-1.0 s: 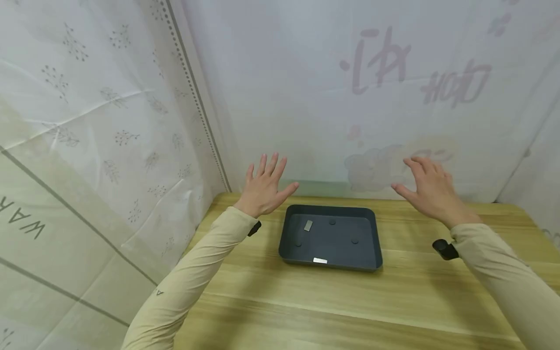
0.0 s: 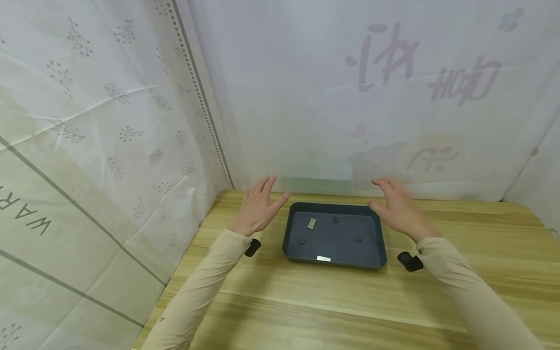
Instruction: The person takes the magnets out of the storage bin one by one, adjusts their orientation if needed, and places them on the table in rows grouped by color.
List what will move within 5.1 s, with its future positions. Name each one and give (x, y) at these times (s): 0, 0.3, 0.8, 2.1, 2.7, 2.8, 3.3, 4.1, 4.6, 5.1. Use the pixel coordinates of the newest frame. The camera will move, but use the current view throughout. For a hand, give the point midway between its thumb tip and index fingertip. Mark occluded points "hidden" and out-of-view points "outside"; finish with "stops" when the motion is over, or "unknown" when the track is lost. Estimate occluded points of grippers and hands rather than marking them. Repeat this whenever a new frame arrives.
flat silver rectangular magnet: (312, 224) (312, 224) (312, 224) (312, 224) (312, 224) (311, 223) (311, 225) (315, 231) (319, 236) (321, 241)
left hand: (275, 185) (268, 196) (268, 218) (281, 233) stops
right hand: (364, 191) (355, 198) (339, 210) (310, 229) (308, 226) (307, 225) (307, 227) (311, 233) (318, 239) (319, 244)

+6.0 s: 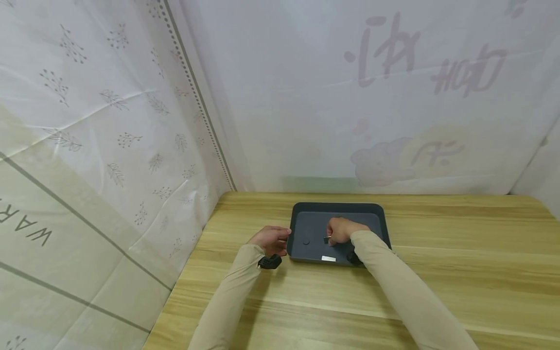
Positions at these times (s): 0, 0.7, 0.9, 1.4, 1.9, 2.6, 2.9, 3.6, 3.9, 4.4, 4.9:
flat silver rectangular magnet: (326, 239) (328, 240) (330, 238) (335, 235) (340, 232) (355, 222) (361, 223) (375, 225) (385, 223) (402, 221) (409, 223)
right hand: (324, 244) (326, 242) (327, 242) (331, 240) (336, 236) (348, 227) (352, 226) (366, 225) (377, 223) (392, 221) (400, 222)

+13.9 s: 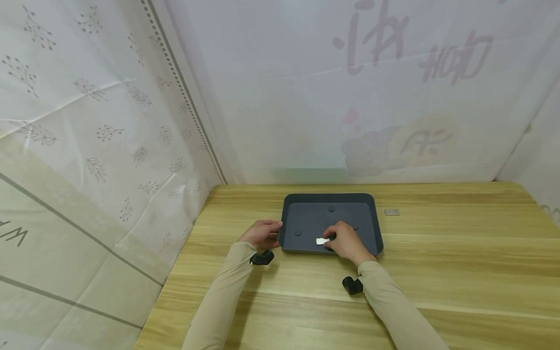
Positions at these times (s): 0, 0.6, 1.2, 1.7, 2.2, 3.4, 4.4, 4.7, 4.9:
flat silver rectangular magnet: (323, 241) (323, 240) (324, 240) (324, 241) (323, 241) (324, 236) (328, 229) stops
right hand: (317, 244) (318, 245) (319, 244) (319, 245) (318, 244) (318, 239) (321, 233) stops

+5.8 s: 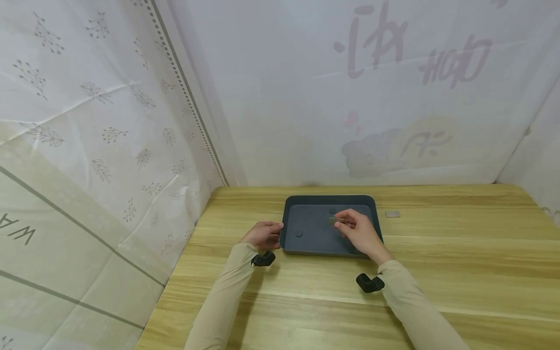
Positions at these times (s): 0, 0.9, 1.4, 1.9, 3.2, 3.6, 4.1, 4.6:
flat silver rectangular magnet: (337, 219) (360, 210) (378, 207) (396, 202) (426, 207) (425, 210) (423, 213) (423, 215)
right hand: (329, 222) (353, 211) (370, 206) (388, 202) (418, 206) (417, 210) (417, 214) (417, 215)

